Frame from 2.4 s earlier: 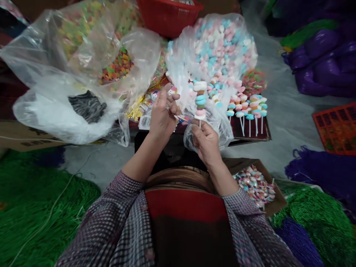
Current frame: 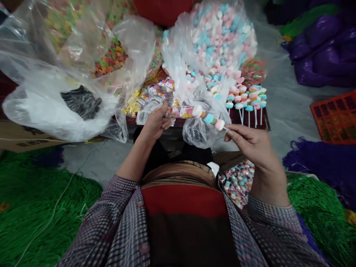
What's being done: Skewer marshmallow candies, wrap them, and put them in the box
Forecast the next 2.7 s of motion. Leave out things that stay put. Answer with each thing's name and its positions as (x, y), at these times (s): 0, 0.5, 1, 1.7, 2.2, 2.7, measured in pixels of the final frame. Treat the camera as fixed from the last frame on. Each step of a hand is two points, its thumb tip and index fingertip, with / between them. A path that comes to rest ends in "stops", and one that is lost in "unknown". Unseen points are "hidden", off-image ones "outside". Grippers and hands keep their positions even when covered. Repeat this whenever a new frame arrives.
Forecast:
marshmallow candy skewer: (209, 119) (212, 122) (209, 122) (214, 94) (185, 105) (197, 91)
clear printed candy wrapper: (181, 112) (184, 116) (182, 115) (190, 118) (187, 118) (190, 121)
left hand: (170, 99)/(163, 113) (173, 102)/(167, 115) (173, 101)/(164, 114) (179, 101)/(172, 116) (182, 108)/(177, 119) (188, 111)/(180, 122)
right hand: (226, 132)/(220, 129) (230, 128)/(226, 127) (228, 130)/(226, 131) (219, 119)/(215, 120) (198, 120)/(197, 122) (199, 116)/(196, 116)

